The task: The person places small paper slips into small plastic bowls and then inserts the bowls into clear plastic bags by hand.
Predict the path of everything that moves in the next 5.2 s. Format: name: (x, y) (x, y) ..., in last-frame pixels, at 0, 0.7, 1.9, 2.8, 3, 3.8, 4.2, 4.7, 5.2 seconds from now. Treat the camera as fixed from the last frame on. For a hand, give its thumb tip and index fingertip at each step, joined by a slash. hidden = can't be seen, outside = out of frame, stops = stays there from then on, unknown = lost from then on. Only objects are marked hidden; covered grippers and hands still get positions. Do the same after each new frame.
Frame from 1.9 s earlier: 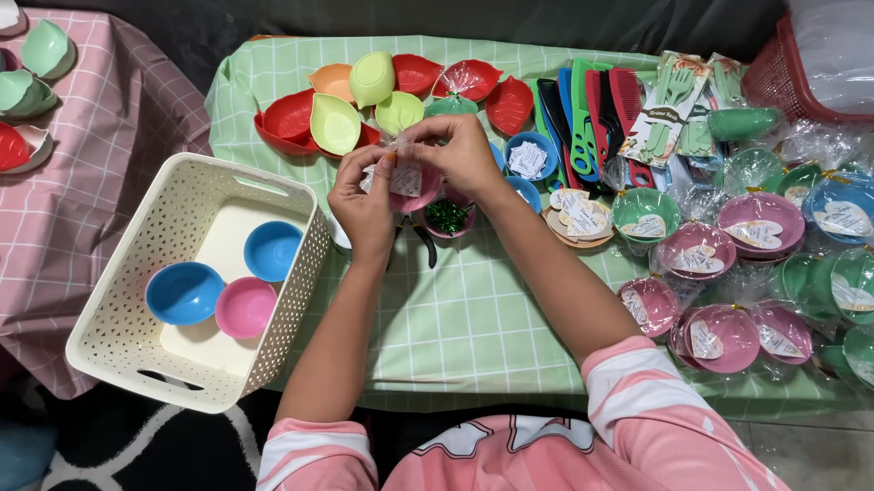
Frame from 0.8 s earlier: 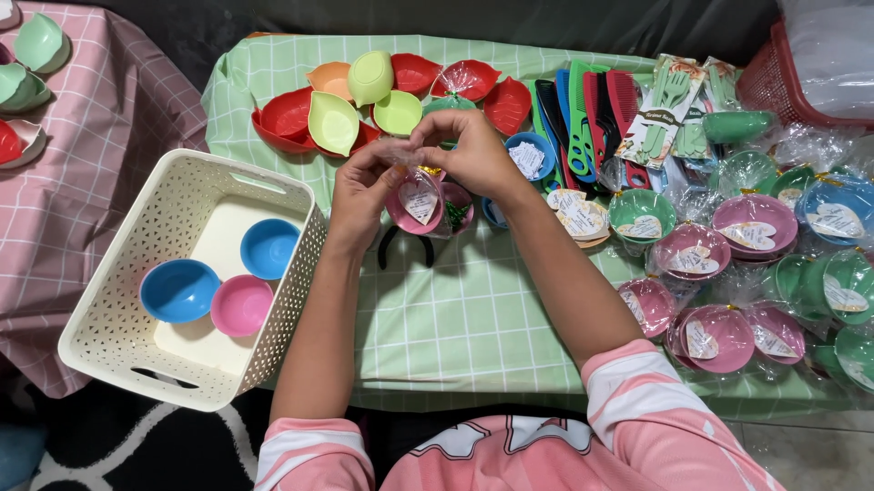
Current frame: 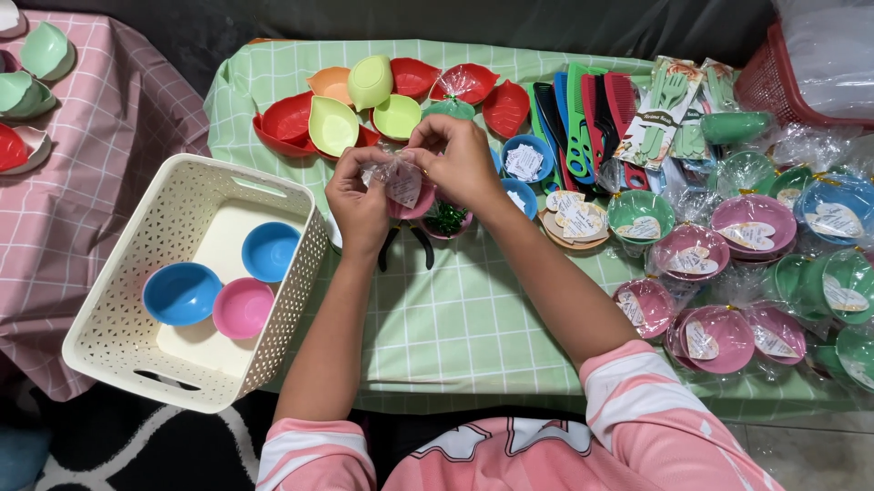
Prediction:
pink bowl wrapped in clear bag: (408, 192) (390, 188) (396, 190) (403, 191) (402, 193) (408, 191) (409, 186) (409, 192) (418, 212)
left hand: (390, 163)/(390, 162) (376, 159)/(354, 128) (387, 155)/(388, 157) (381, 155)/(387, 143) (379, 153)/(382, 142) (375, 149)/(381, 151) (385, 155)/(389, 151) (387, 158)/(393, 161) (420, 173)/(429, 171)
right hand: (403, 158)/(406, 148) (381, 160)/(381, 149) (394, 146)/(387, 148) (396, 146)/(391, 163) (385, 154)/(388, 164) (392, 143)/(397, 124) (396, 137)/(405, 124) (395, 143)/(392, 141) (403, 152)/(405, 152)

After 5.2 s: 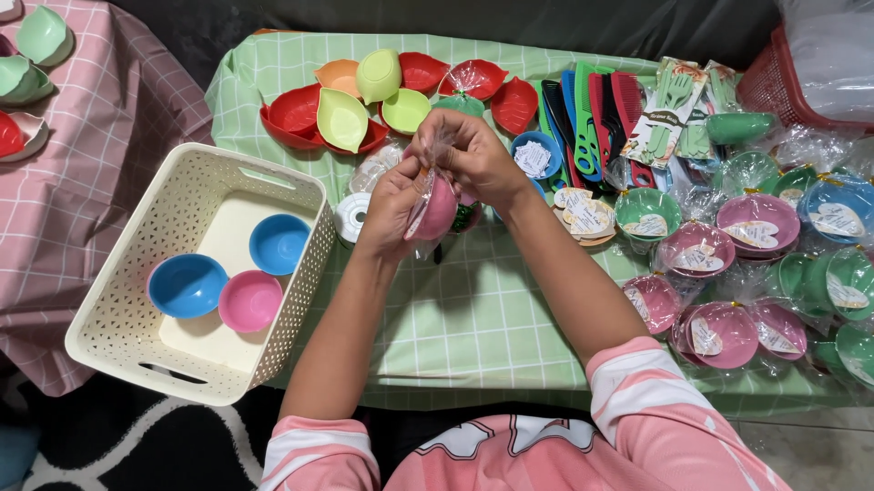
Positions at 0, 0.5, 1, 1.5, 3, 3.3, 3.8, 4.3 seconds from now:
pink bowl wrapped in clear bag: (432, 206) (433, 191) (437, 196) (438, 194) outside (815, 148) (838, 150) (838, 150)
left hand: (433, 167)/(441, 165) (410, 150)/(417, 150) (434, 159)/(427, 158) (428, 157)/(424, 159) (511, 224)/(515, 225) (498, 211)/(501, 211) (497, 207)/(503, 207) (495, 202)/(501, 198)
right hand: (419, 144)/(420, 145) (416, 132)/(409, 125) (424, 144)/(415, 124) (415, 129)/(434, 136) outside (836, 120)/(845, 100) outside (856, 101)/outside

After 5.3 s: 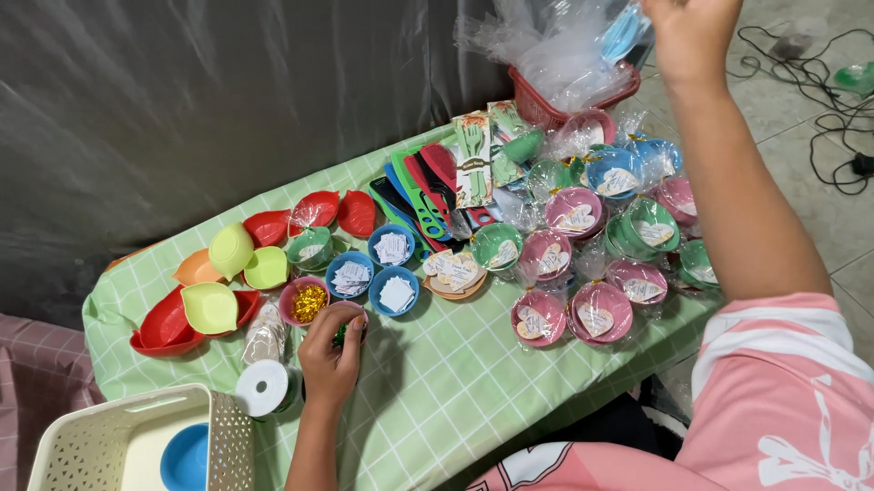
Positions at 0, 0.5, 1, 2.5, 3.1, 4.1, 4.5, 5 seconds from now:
cream perforated plastic basket: (145, 454) (145, 454) (145, 454) (145, 454) (145, 454) (145, 454) (145, 454) outside
clear plastic bag: (642, 55) (419, 404) (360, 358) (387, 271) (389, 307) (376, 351) (377, 363) (388, 338)
left hand: (356, 318)/(363, 317) (370, 361)/(409, 341) (311, 320)/(315, 297) (344, 296)/(335, 285) (373, 304)/(346, 275) (330, 322)/(339, 335) (338, 309)/(343, 316) (265, 450)/(211, 455)
right hand: (619, 37)/outside (427, 370)/(377, 370) (354, 309)/(351, 292) (423, 231)/(425, 215) (375, 281)/(367, 270) (370, 305)/(373, 305) (377, 301)/(385, 311) (393, 262)/(396, 273)

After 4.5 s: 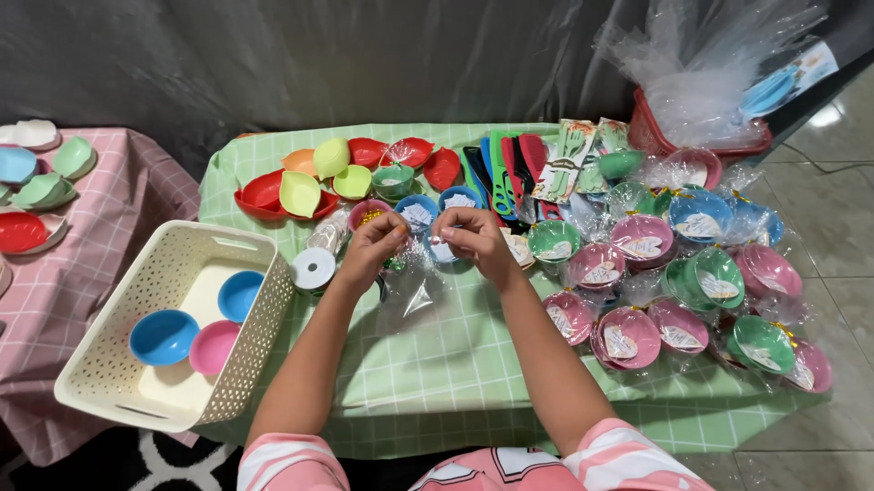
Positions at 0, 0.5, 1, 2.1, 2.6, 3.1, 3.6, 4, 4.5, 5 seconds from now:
cream perforated plastic basket: (178, 325) (175, 329) (199, 295) (216, 284) stops
small blue plastic bowl: (242, 296) (242, 296) (242, 296) (258, 261) (257, 270) (224, 263) (399, 188) (437, 205) (438, 211) (441, 219)
clear plastic bag: (417, 282) (433, 269) (435, 265) (433, 262) (428, 265) (433, 274) (426, 289) (445, 282) (459, 277) (451, 274)
left hand: (404, 227)/(405, 236) (307, 304)/(270, 287) (271, 285)/(271, 286) (256, 253)/(249, 242) (244, 271)/(242, 261) (204, 267)/(197, 250) (383, 196)/(378, 161) (421, 222)/(424, 195) (426, 230)/(433, 210) (438, 241)/(432, 207)
right hand: (440, 229)/(442, 241) (465, 207)/(463, 218) (468, 203)/(467, 213) (461, 204)/(459, 216) (458, 206)/(456, 217) (454, 212)/(451, 224) (436, 234)/(434, 238) (443, 239)/(441, 236) (455, 216)/(464, 172) (456, 213)/(451, 197)

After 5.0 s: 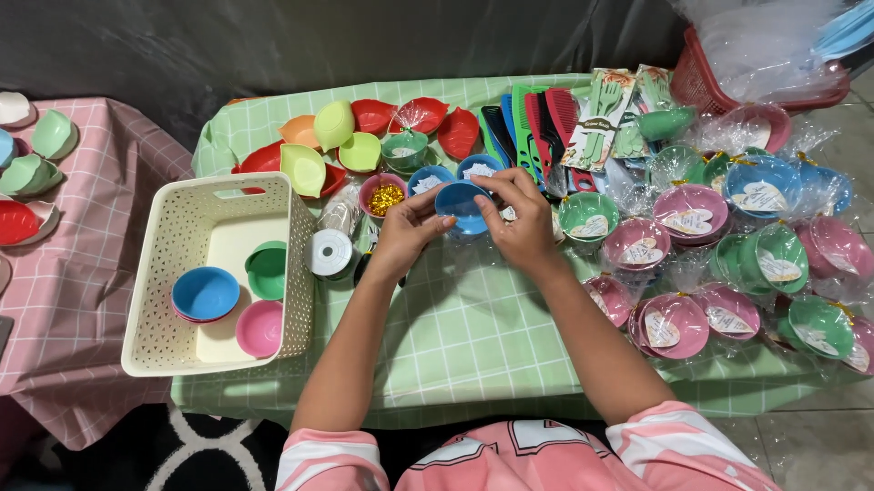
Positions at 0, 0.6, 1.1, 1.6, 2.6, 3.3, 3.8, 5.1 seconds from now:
small blue plastic bowl: (464, 207) (458, 208) (464, 213) (473, 218) (467, 213) (471, 244) (470, 255) (455, 235)
clear plastic bag: (474, 262) (471, 261) (471, 263) (475, 267) (466, 271) (480, 287) (475, 283) (457, 248)
heart-shaped paper slip: hidden (528, 216) (520, 220) (486, 184) (466, 205) (465, 234) (471, 251) (455, 235)
left hand: (457, 223)/(448, 183) (438, 217)/(439, 178) (447, 218)/(447, 181) (455, 226)/(456, 188) (439, 204)/(446, 186) (447, 227)/(440, 228) (451, 211)/(443, 213) (453, 206)/(424, 174)
right hand: (478, 195)/(473, 177) (528, 198)/(524, 194) (515, 212)/(518, 209) (505, 185)/(509, 182) (486, 196)/(472, 176) (483, 203)/(485, 209) (484, 197)/(489, 208) (475, 202)/(493, 212)

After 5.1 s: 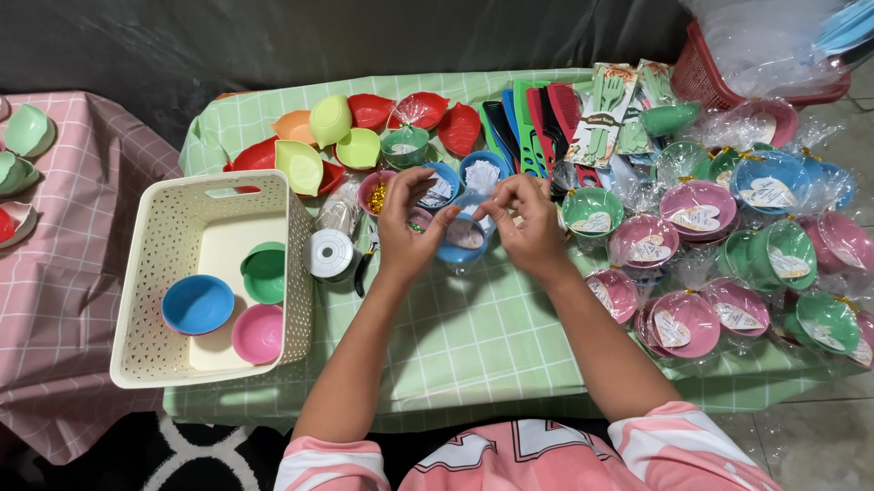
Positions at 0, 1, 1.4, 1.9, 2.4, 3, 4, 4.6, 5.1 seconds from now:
small blue plastic bowl: (462, 235) (455, 227) (465, 226) (447, 215) (465, 225) (463, 232) (490, 268) (494, 270) (489, 279)
clear plastic bag: (466, 248) (465, 230) (474, 223) (461, 214) (465, 228) (461, 226) (486, 250) (487, 252) (482, 257)
heart-shaped paper slip: (464, 235) (461, 230) (471, 229) (455, 218) hidden hidden hidden hidden hidden
left hand: (461, 204)/(431, 172) (478, 232)/(453, 176) (490, 241)/(462, 184) (482, 224)/(433, 185) (453, 216)/(416, 166) (476, 217)/(472, 206) (485, 223)/(486, 219) (493, 225)/(493, 217) (479, 222)/(480, 219)
right hand: (483, 201)/(502, 210) (501, 188)/(499, 201) (507, 185)/(504, 183) (520, 180)/(534, 141) (473, 231)/(466, 186) (472, 222)/(461, 218) (497, 227)/(486, 234) (494, 233)/(489, 241) (480, 246)/(482, 257)

